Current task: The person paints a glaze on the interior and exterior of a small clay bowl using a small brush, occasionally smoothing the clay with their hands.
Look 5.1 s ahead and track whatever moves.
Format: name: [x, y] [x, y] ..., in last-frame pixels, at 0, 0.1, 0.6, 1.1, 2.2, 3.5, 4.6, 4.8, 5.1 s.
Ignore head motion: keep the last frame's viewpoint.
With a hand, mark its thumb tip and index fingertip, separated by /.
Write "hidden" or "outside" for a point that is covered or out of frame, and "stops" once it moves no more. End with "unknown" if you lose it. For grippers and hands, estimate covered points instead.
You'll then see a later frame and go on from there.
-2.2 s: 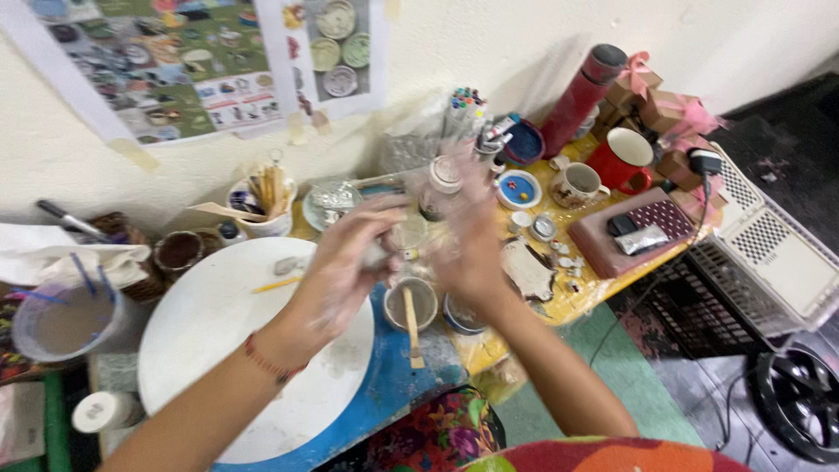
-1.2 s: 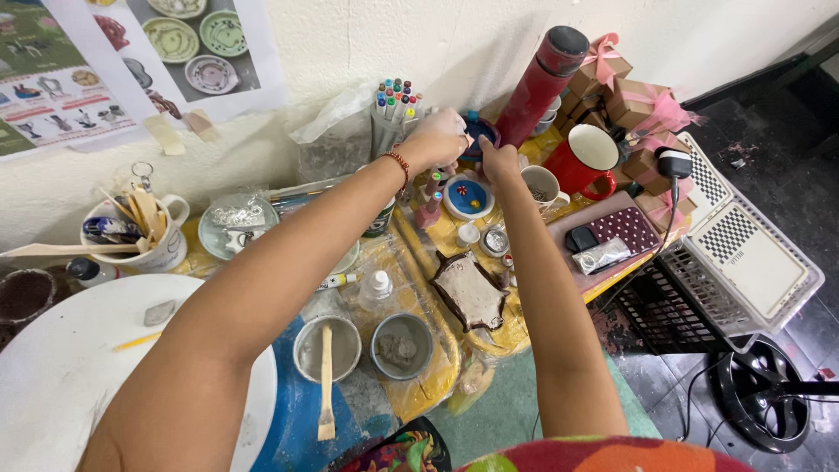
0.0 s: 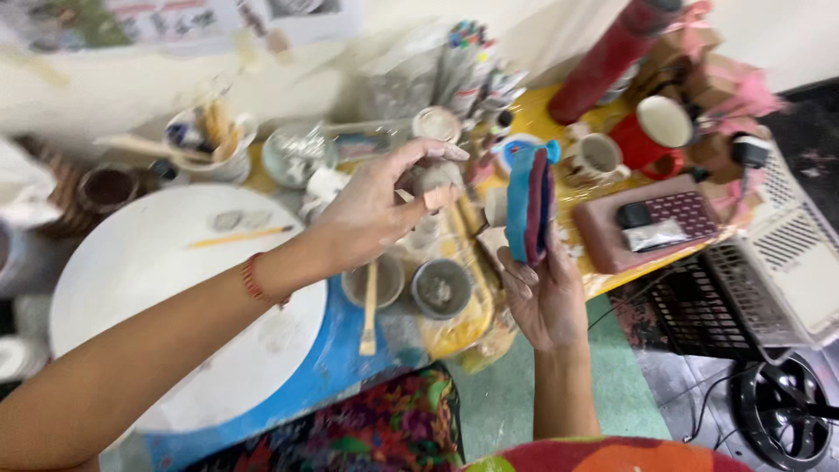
blue and maroon clay bowl: [524, 205] [507, 237] [460, 344] [436, 370] outside outside outside outside outside
gray clay ball: [434, 180] [405, 216] [419, 318] [429, 313] [391, 330] stops
left hand: [452, 198]/[459, 161] [419, 240]/[427, 193] [417, 340]/[438, 301] [411, 342]/[440, 315] [191, 457]/[70, 393] [203, 437]/[94, 383] [235, 411]/[140, 386] stops
right hand: [559, 230]/[532, 223] [562, 253]/[527, 240] [556, 347]/[526, 317] [493, 350]/[467, 342] [221, 389]/[219, 356] [215, 426]/[201, 422] [228, 431]/[220, 418] [236, 428]/[232, 416] [237, 427]/[228, 416]

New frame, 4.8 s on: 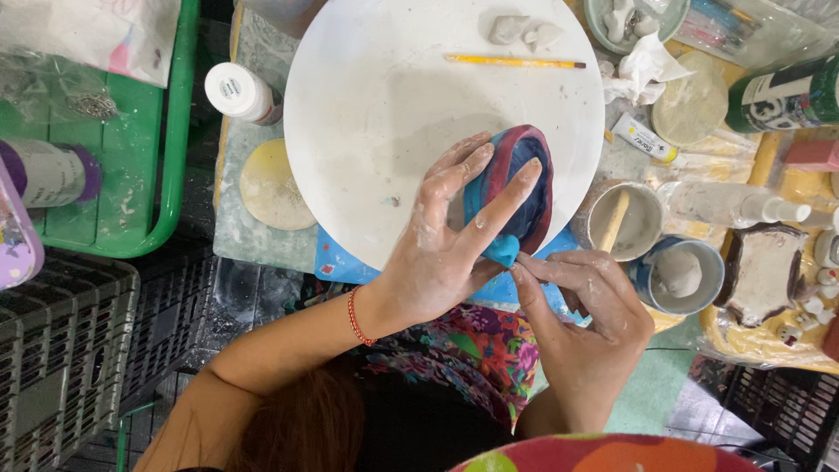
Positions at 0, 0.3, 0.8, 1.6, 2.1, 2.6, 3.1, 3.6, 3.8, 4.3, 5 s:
left hand: [517, 246]/[535, 177] [516, 249]/[526, 172] [515, 249]/[524, 175] [514, 255]/[523, 173] [511, 257]/[514, 172] [520, 260]/[515, 172] [518, 259]/[521, 170] [522, 243]/[546, 201] [521, 227]/[554, 203] [520, 233]/[549, 206] [529, 241]/[545, 198]
right hand: [517, 270]/[535, 260] [520, 270]/[530, 257] [516, 270]/[529, 258] [513, 271]/[531, 256] [518, 264]/[525, 252] [515, 266]/[523, 256] [516, 269]/[527, 256] [525, 286]/[543, 274] [526, 286]/[545, 276] [528, 284]/[546, 278] [528, 280]/[545, 271]

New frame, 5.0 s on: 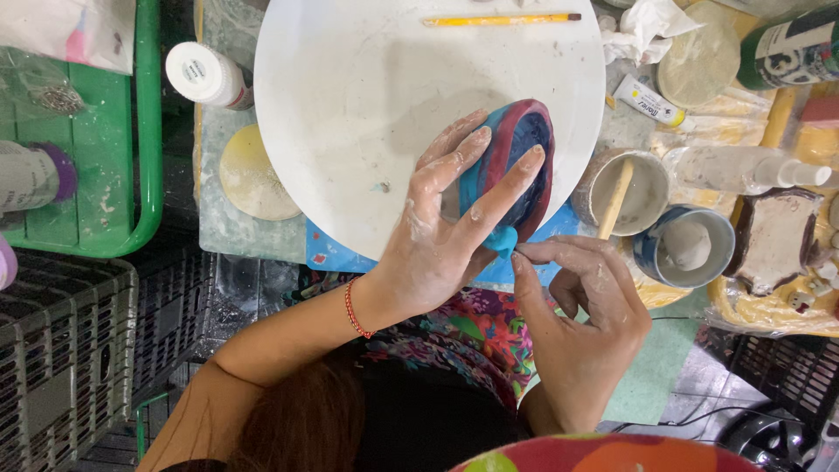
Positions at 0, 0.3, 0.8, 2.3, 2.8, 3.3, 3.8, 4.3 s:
blue and maroon clay bowl: [507, 173] [498, 157] [495, 160] [496, 158] [487, 163] [483, 168] [478, 166] [463, 173]
left hand: [520, 219]/[532, 174] [517, 233]/[470, 106] [510, 226]/[466, 109] [522, 238]/[467, 97] [505, 243]/[457, 106] [503, 240]/[445, 101] [497, 237]/[441, 98] [482, 246]/[428, 89]
right hand: [519, 262]/[537, 252] [511, 243]/[529, 207] [488, 235]/[507, 209] [494, 228]/[503, 207] [521, 229]/[508, 219] [502, 262]/[513, 213] [462, 289]/[477, 234] [492, 266]/[522, 198]

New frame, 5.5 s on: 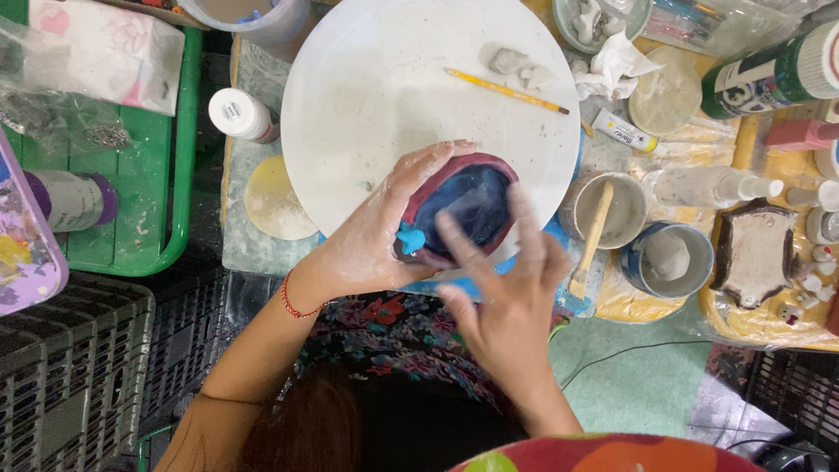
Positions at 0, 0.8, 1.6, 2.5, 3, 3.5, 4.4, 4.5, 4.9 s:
blue and maroon clay bowl: [461, 210] [486, 219] [520, 213] [491, 217] [486, 218] [486, 221] [491, 223] stops
thin wooden sculpting tool: [586, 128] [586, 128] [586, 128] [663, 179] [587, 269] [633, 259] [583, 247] [586, 252] [595, 256]
left hand: [452, 274]/[454, 147] [479, 290]/[455, 125] [525, 278]/[495, 143] [488, 282]/[478, 146] [496, 280]/[478, 161] [499, 280]/[471, 151] [507, 280]/[485, 168] stops
right hand: [434, 283]/[442, 228] [664, 312]/[660, 260] [665, 180]/[676, 162] [663, 194]/[683, 186] [628, 280]/[605, 260] [624, 251]/[628, 245] [560, 232]/[571, 233] [566, 235]/[578, 236] [574, 237]/[588, 242]

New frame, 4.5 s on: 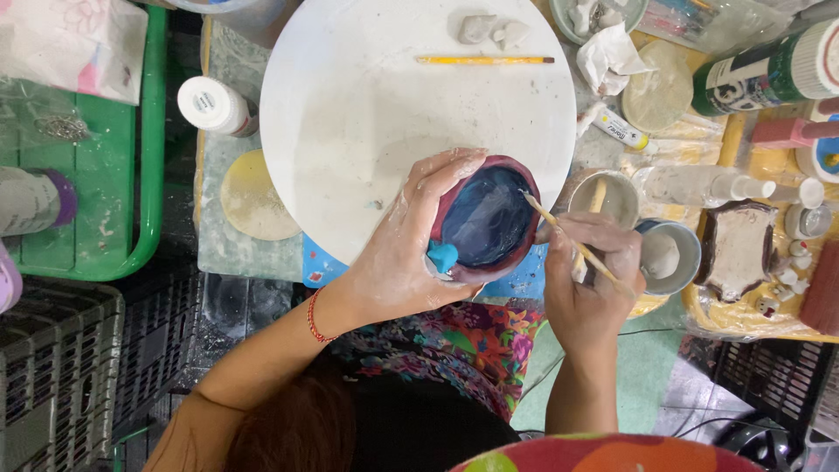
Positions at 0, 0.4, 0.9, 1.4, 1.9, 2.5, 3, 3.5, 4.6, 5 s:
blue and maroon clay bowl: [485, 216] [487, 217] [488, 217] [488, 216] [487, 216] [489, 216] [488, 220] [488, 225] [502, 236] [500, 233]
thin wooden sculpting tool: [577, 243] [585, 246] [591, 230] [591, 234] [595, 221] [597, 221] [592, 215] [621, 256] [561, 241] [565, 233]
left hand: [497, 276]/[476, 159] [500, 276]/[478, 162] [492, 280]/[483, 161] [499, 276]/[481, 158] [489, 282]/[484, 162] [489, 282]/[490, 161] [492, 282]/[485, 163] [494, 291]/[473, 168] [480, 287]/[502, 195] [506, 290]/[492, 186]
right hand: [559, 227]/[572, 229] [566, 229]/[581, 234] [571, 214]/[573, 215] [569, 224]/[576, 221] [568, 203]/[566, 208] [571, 213]/[584, 207] [564, 201]/[576, 191] [600, 223]/[595, 221] [515, 214]/[528, 216] [509, 214]/[535, 194]

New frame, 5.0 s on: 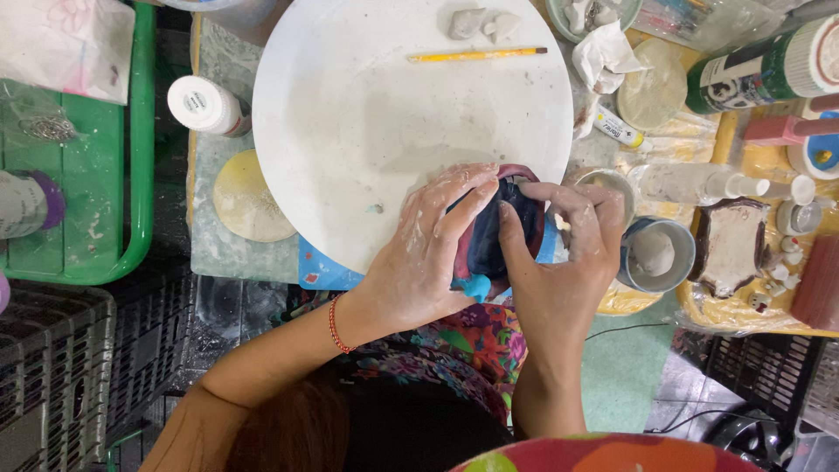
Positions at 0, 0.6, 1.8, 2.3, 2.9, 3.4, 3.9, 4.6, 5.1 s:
thin wooden sculpting tool: [564, 229] [551, 224] [545, 203] [549, 202] [544, 198] [548, 198] [548, 209] [572, 231] [552, 227]
left hand: [505, 287]/[490, 184] [503, 285]/[481, 171] [505, 287]/[480, 160] [504, 286]/[482, 162] [492, 280]/[479, 158] [495, 277]/[481, 159] [493, 278]/[480, 157] [489, 278]/[479, 155] [501, 282]/[480, 155]
right hand: [507, 211]/[532, 192] [507, 201]/[518, 195] [497, 189]/[514, 183] [500, 193]/[514, 186] [490, 188]/[508, 172] [497, 185]/[510, 178] [498, 195]/[510, 190] [503, 227]/[538, 197] [496, 211]/[521, 200]

